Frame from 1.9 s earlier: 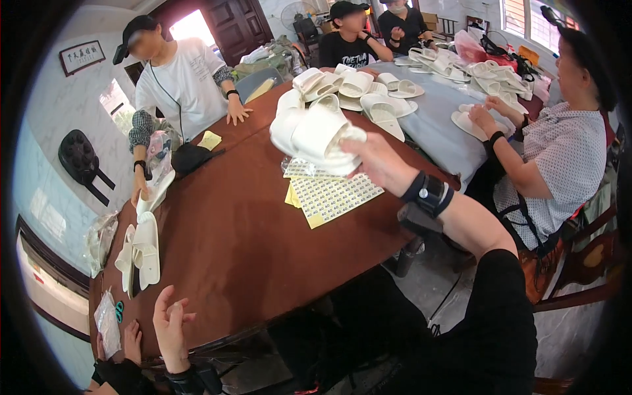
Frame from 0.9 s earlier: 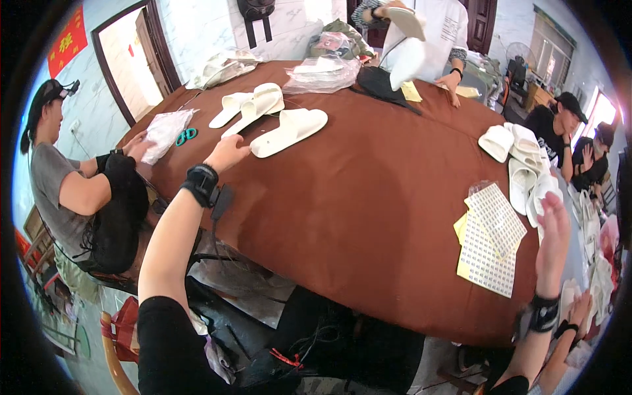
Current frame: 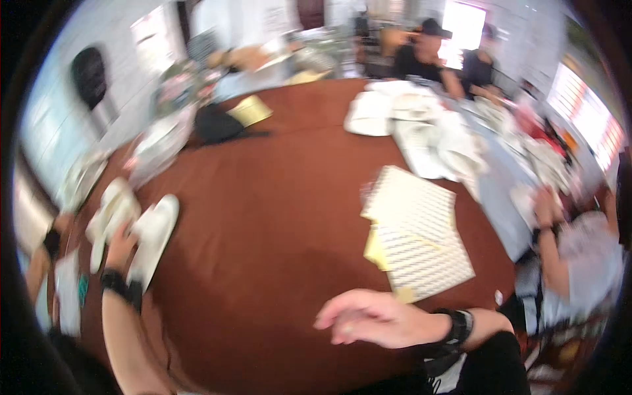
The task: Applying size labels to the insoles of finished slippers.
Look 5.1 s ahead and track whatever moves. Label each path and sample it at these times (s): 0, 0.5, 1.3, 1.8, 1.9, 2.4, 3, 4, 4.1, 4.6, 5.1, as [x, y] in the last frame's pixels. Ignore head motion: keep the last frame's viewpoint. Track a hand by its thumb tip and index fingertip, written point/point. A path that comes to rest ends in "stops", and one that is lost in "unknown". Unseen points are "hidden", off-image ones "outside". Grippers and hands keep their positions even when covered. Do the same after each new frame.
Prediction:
white left-foot slipper: [120, 213] [146, 238] [257, 324] [287, 364] [288, 370] [279, 346] [289, 352] stops
white right-foot slipper: [153, 237] [153, 237] [260, 230] [284, 259] [288, 268] [309, 288] [338, 303] [358, 337] stops
left hand: [134, 237]/[130, 223] [150, 242]/[149, 249] [284, 312]/[271, 296] [300, 364]/[282, 332] [282, 373]/[266, 346] [256, 353]/[252, 347] [279, 362]/[269, 348] [328, 373]/[329, 366] [326, 368]/[326, 361] [331, 365]/[330, 353] [335, 365]/[327, 348]
right hand: [346, 325]/[325, 313] [319, 336]/[304, 327] [311, 306]/[307, 296] [329, 348]/[331, 340] [335, 357]/[339, 349] [349, 354]/[350, 349] [361, 330]/[354, 322] [360, 337]/[353, 333] [359, 336]/[351, 333] [364, 330]/[360, 327] [360, 335]/[356, 332]

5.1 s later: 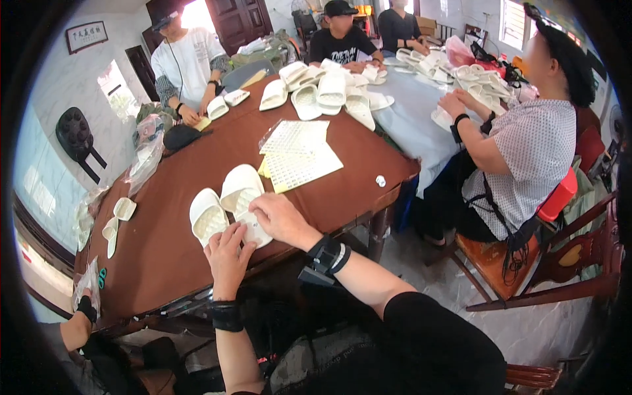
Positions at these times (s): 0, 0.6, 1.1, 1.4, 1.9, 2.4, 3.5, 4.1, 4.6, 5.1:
right hand: [258, 211]/[255, 209] [268, 216]/[256, 209] [265, 218]/[255, 210] [265, 217]/[254, 210] [266, 218]/[255, 209] [265, 217]/[256, 208] [265, 218]/[255, 209] [257, 219]/[251, 211] [256, 232]/[252, 214] [265, 208]/[259, 203]

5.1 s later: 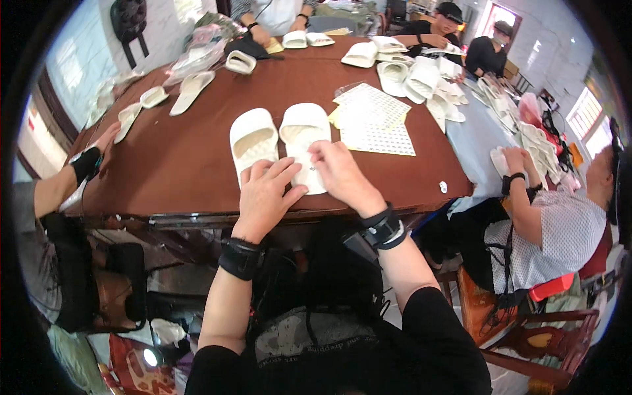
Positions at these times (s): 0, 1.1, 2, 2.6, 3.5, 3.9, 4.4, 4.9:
right hand: [317, 160]/[313, 152] [317, 166]/[307, 157] [312, 166]/[305, 157] [320, 160]/[313, 152] [298, 162]/[296, 159] [301, 158]/[296, 150] stops

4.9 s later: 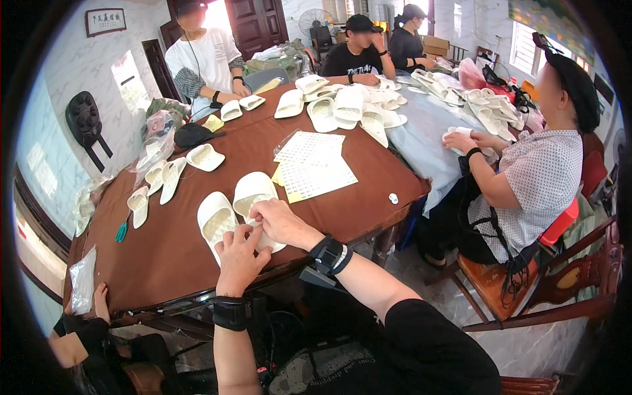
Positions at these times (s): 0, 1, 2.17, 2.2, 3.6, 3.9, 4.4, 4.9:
left hand: [266, 252]/[260, 227] [270, 249]/[261, 227] [273, 244]/[255, 223] [273, 245]/[255, 223] [213, 230]/[209, 224] [209, 240]/[207, 238] stops
right hand: [264, 219]/[256, 215] [262, 222]/[254, 217] [276, 207]/[263, 201] [276, 208]/[263, 204] [276, 210]/[266, 213] [270, 209]/[258, 207] [389, 327]/[345, 319] [463, 331]/[420, 326]

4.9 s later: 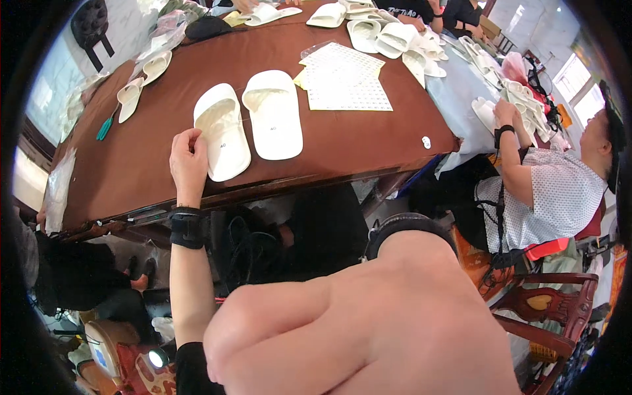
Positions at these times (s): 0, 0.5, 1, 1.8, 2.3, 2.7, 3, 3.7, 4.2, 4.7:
white left-foot slipper: [222, 132] [222, 132] [222, 132] [222, 132] [222, 132] [217, 130] [217, 126] [226, 122] [215, 128] [262, 87]
white right-foot slipper: [274, 115] [274, 115] [274, 115] [274, 115] [274, 121] [267, 134] [271, 123] [279, 113] [258, 104] [305, 70]
left hand: [198, 138]/[196, 132] [200, 135]/[197, 128] [201, 136]/[197, 131] [208, 138]/[201, 129] [211, 140]/[202, 122] [211, 141]/[205, 128] [207, 142]/[204, 129] [201, 142]/[198, 130] [211, 136]/[210, 130] [209, 134]/[208, 130]
right hand: [543, 322]/[523, 310] [550, 342]/[541, 340] [546, 257]/[535, 217] [267, 90]/[266, 79] [273, 97]/[269, 78] [265, 112]/[257, 90] [267, 102]/[260, 84] [246, 128]/[245, 117] [243, 112]/[246, 102] [290, 67]/[294, 67]

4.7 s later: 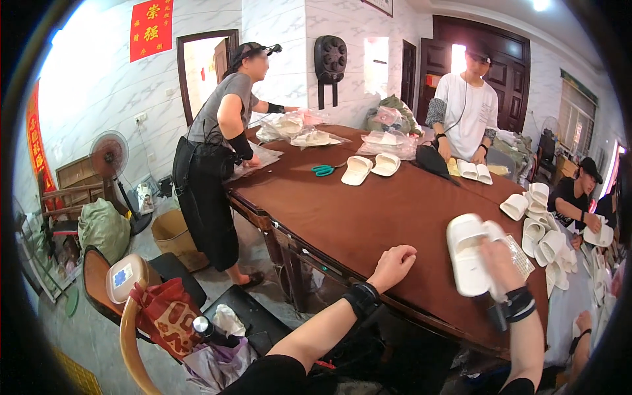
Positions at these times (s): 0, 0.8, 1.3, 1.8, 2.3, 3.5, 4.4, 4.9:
white left-foot slipper: [468, 254] [559, 270] hidden hidden hidden hidden hidden hidden
white right-foot slipper: [497, 259] [567, 276] hidden hidden hidden hidden hidden hidden
white slide slipper: [357, 170] [357, 170] [354, 167] [354, 167] [353, 168] [406, 204] [424, 275] [430, 277]
white slide slipper: [386, 164] [386, 164] [386, 164] [386, 164] [386, 164] [404, 179] [445, 230] [436, 229]
left hand: [411, 255]/[411, 251] [407, 243]/[407, 237] [364, 181]/[359, 174] [369, 179]/[366, 171] [370, 177]/[371, 173] [400, 220]/[400, 217] [387, 254]/[406, 251] [410, 220]/[412, 209]
right hand: [484, 246]/[484, 246] [485, 252]/[487, 241] [456, 241]/[452, 233] [459, 249]/[452, 246] [460, 254]/[454, 251] [458, 245]/[454, 241] [454, 269]/[459, 258] [442, 280]/[455, 262]

